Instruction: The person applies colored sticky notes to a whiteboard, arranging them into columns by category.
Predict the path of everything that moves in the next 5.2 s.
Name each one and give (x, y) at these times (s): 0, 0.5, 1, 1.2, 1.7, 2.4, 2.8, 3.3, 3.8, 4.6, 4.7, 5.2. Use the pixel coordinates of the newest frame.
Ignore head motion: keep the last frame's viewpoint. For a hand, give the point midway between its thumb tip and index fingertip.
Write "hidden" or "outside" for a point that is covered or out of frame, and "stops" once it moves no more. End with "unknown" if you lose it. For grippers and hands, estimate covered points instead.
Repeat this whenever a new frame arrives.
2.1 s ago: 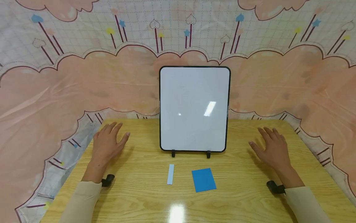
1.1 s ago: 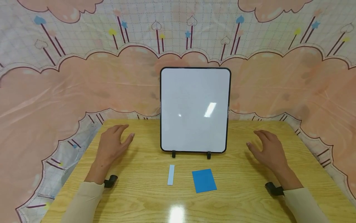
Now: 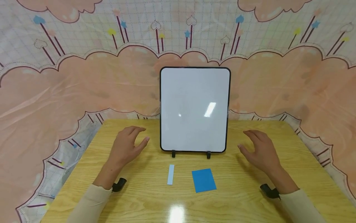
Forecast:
left hand: (143, 134) (149, 136) (153, 139) (155, 142) (161, 145) (169, 154) (173, 158) (178, 162) (184, 167) (190, 176) (190, 177) (195, 180)
right hand: (237, 139) (234, 140) (232, 141) (230, 142) (228, 144) (224, 148) (221, 150) (215, 156) (212, 160) (204, 171) (204, 172) (202, 180)

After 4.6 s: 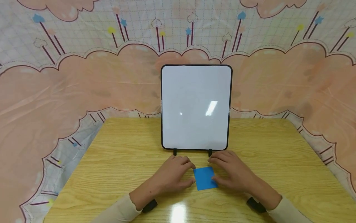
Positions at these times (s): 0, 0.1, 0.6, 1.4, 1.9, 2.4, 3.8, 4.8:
left hand: (191, 174) (192, 175) (197, 179) (199, 183) (200, 183) (200, 184) (197, 179) (209, 201)
right hand: (206, 170) (205, 171) (204, 179) (204, 183) (203, 183) (203, 183) (205, 180) (204, 175)

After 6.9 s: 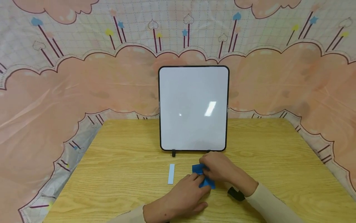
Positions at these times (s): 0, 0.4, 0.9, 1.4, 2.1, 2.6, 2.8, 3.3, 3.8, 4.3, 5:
blue square sticky note: (200, 168) (200, 167) (199, 166) (200, 165) (198, 163) (198, 159) (199, 152) (200, 145) (200, 139) (201, 130) (204, 116)
right hand: (201, 170) (200, 168) (199, 166) (199, 164) (198, 162) (199, 159) (199, 154) (200, 147) (202, 140) (203, 132) (205, 118)

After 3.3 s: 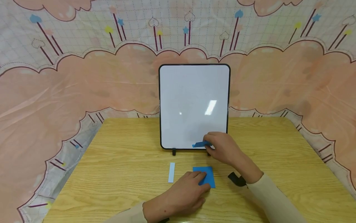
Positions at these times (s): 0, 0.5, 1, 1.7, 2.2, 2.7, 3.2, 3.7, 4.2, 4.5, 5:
blue square sticky note: (202, 144) (202, 138) (203, 129) (205, 115) (207, 109) (208, 105) (208, 102) stops
right hand: (201, 146) (203, 139) (204, 131) (207, 116) (208, 109) (209, 105) (208, 102) stops

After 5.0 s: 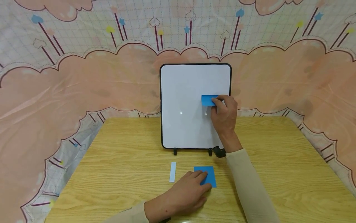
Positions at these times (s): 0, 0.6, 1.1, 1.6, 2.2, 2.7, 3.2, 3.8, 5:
left hand: (205, 192) (205, 192) (205, 193) (205, 192) (200, 158) (201, 127) (209, 113) (214, 106) (204, 107)
right hand: (209, 100) (201, 107) (202, 109) (206, 108) stops

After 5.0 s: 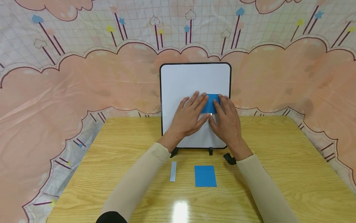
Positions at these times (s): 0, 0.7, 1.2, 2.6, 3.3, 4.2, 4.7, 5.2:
left hand: (204, 106) (202, 109) (202, 113) (196, 140) (195, 156) (197, 176) stops
right hand: (208, 108) (209, 109) (210, 112) (208, 135) (204, 147) (201, 167) (199, 177) (200, 178)

